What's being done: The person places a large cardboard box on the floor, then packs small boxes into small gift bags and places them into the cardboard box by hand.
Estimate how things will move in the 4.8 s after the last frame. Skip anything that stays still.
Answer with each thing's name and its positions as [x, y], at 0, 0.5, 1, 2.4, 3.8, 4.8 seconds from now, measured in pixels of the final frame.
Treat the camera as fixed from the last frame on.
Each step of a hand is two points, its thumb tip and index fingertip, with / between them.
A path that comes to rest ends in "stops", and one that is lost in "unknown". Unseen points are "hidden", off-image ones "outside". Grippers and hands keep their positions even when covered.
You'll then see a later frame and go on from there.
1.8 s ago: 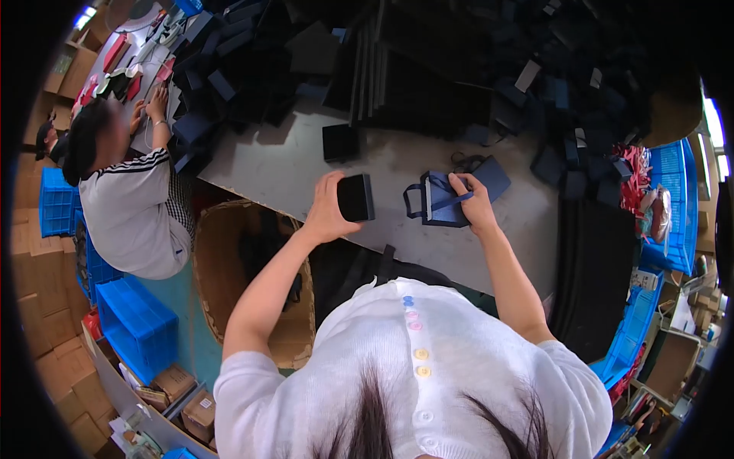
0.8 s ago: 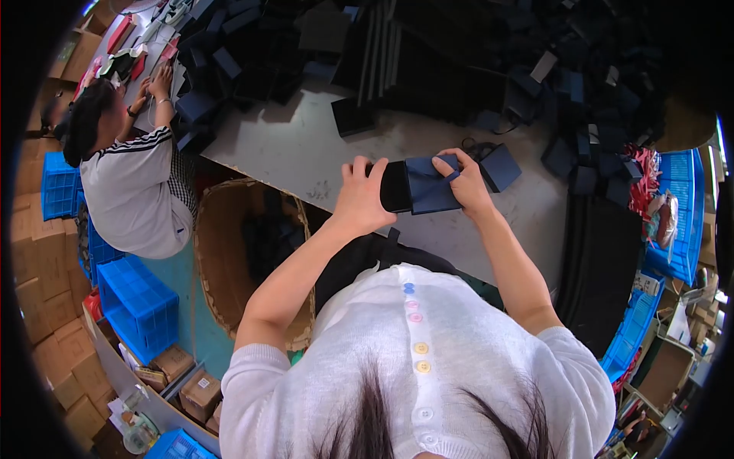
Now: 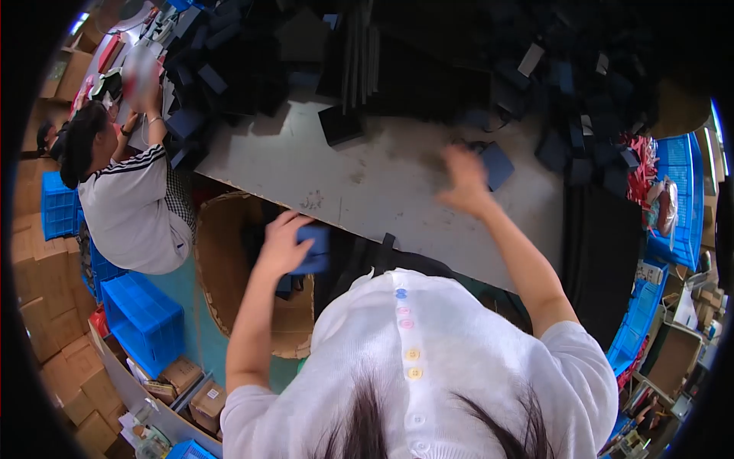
navy gift bag with ribbon handles: [494, 165] [397, 195] [390, 199] [429, 183] [433, 202] hidden
small black box: [341, 124] [341, 124] [341, 124] [374, 177] [412, 198] hidden
left hand: [314, 242]/[314, 219] [405, 216]/[376, 164] [396, 224]/[372, 163] [385, 207]/[369, 146] [417, 226]/[417, 164] [397, 202]/[390, 169]
right hand: [443, 195]/[450, 146] [409, 240]/[395, 158] [393, 167]/[387, 162] [444, 154]/[440, 155] [447, 175]/[442, 175] [544, 141]/[561, 141]

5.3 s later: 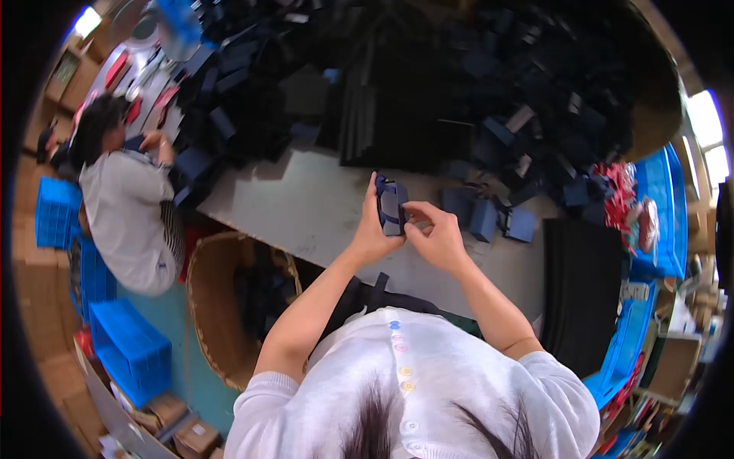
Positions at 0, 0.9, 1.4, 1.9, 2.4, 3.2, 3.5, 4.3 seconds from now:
navy gift bag with ribbon handles: [391, 207] [384, 183] [389, 203] [386, 219] [282, 285] hidden hidden hidden
small black box: hidden [245, 165] [298, 221] [349, 234] hidden hidden hidden hidden
navy gift bag with ribbon handles: [484, 219] [484, 219] [484, 219] [484, 219] [488, 221] [374, 238] [358, 237] [366, 196]
left hand: [412, 235]/[377, 178] [250, 162]/[246, 169] [296, 216]/[273, 204] [351, 256]/[348, 206] [288, 274]/[274, 248] [390, 259]/[359, 209] [360, 249]/[336, 213] [232, 229]/[229, 226]
right hand: [411, 228]/[414, 206] [397, 168]/[388, 168] [400, 181]/[395, 179] [398, 194]/[393, 189] [449, 209]/[479, 182] [386, 213]/[381, 195] [342, 206]/[344, 198] [358, 173]/[344, 178]

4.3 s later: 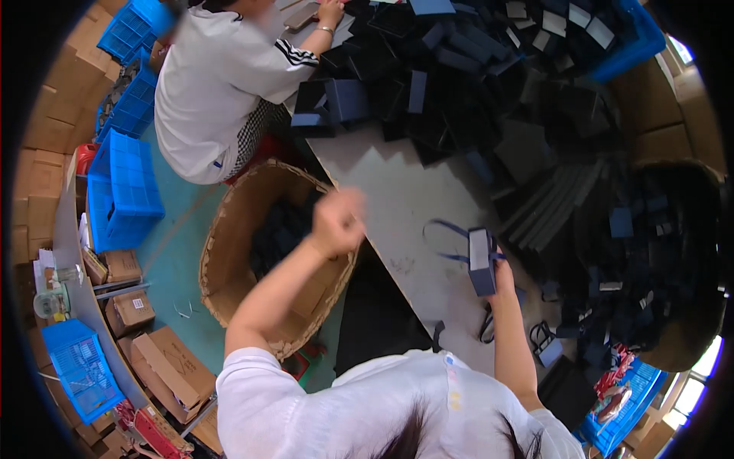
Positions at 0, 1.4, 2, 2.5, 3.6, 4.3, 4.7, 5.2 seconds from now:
navy gift bag with ribbon handles: [483, 260] [480, 287] [499, 308] [496, 320] hidden hidden hidden hidden
small black box: hidden hidden [428, 278] [468, 306] hidden hidden hidden hidden
navy gift bag with ribbon handles: [535, 320] [535, 320] hidden hidden [493, 303] [468, 296] [491, 283] [499, 301]
small black box: hidden [365, 152] [365, 152] [365, 152] [365, 152] [365, 152] [371, 151] [417, 287]
left hand: [362, 215]/[361, 209] [355, 209]/[333, 188] [398, 261]/[419, 246] [453, 322]/[479, 283] [406, 334]/[414, 298] [455, 341]/[463, 282] [366, 170]/[388, 119] [415, 312]/[437, 267]
right hand: [499, 245]/[484, 238] [502, 269]/[486, 266] [523, 293]/[507, 293] [513, 301]/[506, 301] [494, 309]/[507, 275] [482, 277]/[465, 270] [515, 269]/[501, 267] [524, 290]/[513, 289]

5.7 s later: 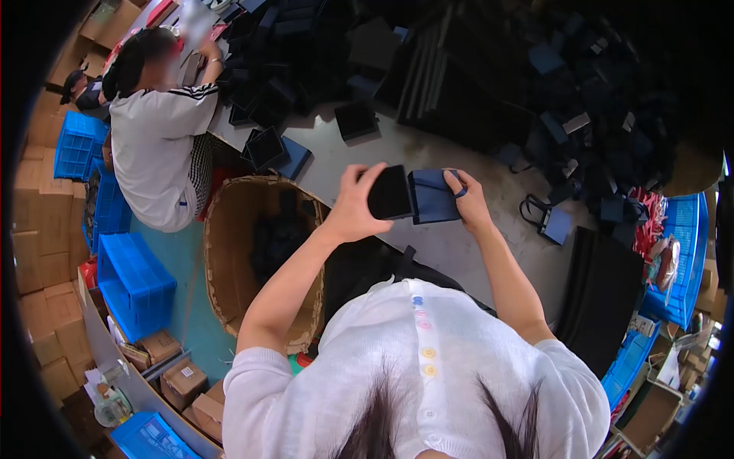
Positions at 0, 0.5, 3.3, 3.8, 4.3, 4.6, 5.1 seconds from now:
navy gift bag with ribbon handles: [435, 195] [414, 227] hidden hidden hidden hidden hidden
navy gift bag with ribbon handles: hidden hidden hidden hidden [445, 208] [406, 203] [413, 198]
left hand: [389, 220]/[385, 165] [429, 223]/[403, 181] unknown
right hand: [449, 173]/[444, 174] [420, 203]/[417, 190] unknown

